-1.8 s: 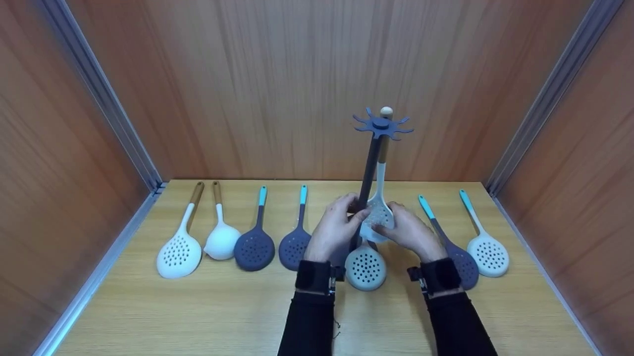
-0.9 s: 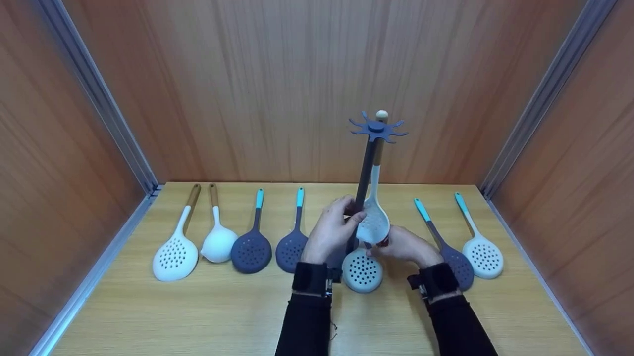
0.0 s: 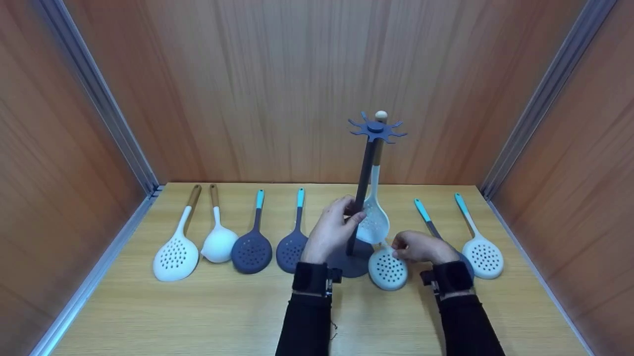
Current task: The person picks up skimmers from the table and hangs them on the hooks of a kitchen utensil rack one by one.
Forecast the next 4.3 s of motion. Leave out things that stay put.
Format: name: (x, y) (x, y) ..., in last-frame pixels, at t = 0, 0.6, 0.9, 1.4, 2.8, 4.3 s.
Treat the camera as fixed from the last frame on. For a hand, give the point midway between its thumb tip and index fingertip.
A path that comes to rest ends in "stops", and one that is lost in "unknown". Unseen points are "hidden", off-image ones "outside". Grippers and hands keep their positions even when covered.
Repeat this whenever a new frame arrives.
light gray skimmer with turquoise handle: (384, 247) (394, 242) (393, 240) (392, 240) (409, 222) (423, 204)
right hand: (389, 255) (397, 248) (389, 242) (388, 247) (404, 218) (417, 199)

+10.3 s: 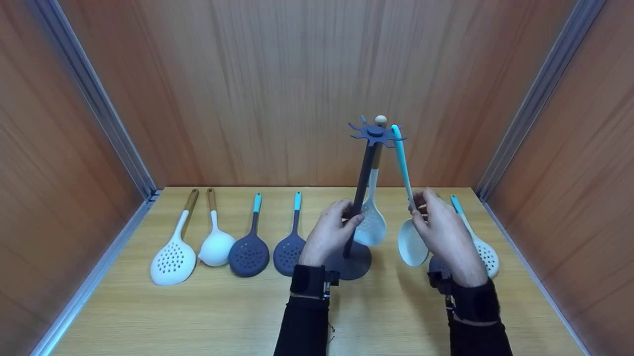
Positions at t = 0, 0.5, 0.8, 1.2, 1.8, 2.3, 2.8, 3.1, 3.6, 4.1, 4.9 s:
light gray skimmer with turquoise handle: (412, 208) (406, 208) (403, 208) (401, 207) stops
right hand: (408, 204) (402, 205) (398, 207) (396, 207) (398, 204) (404, 200) (406, 198) (407, 198) (404, 192) (403, 197) (408, 191)

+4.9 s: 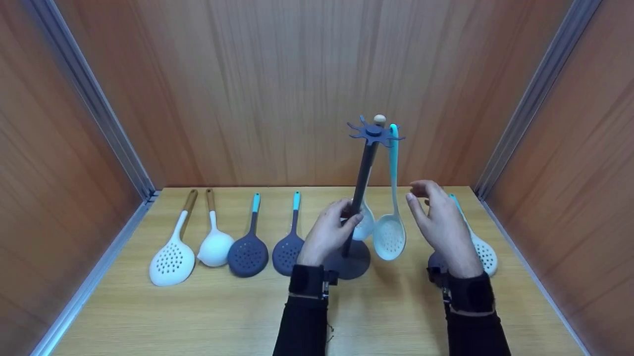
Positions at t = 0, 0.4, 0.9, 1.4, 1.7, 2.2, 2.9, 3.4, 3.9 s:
dark skimmer with turquoise handle: (435, 259) (435, 259) (435, 259) (432, 242) (432, 243) (432, 231) (435, 223) (438, 215) (441, 208)
right hand: (406, 190) (415, 201) (420, 218) (421, 233) (422, 234) (421, 233) (421, 220) (426, 209) (429, 202)

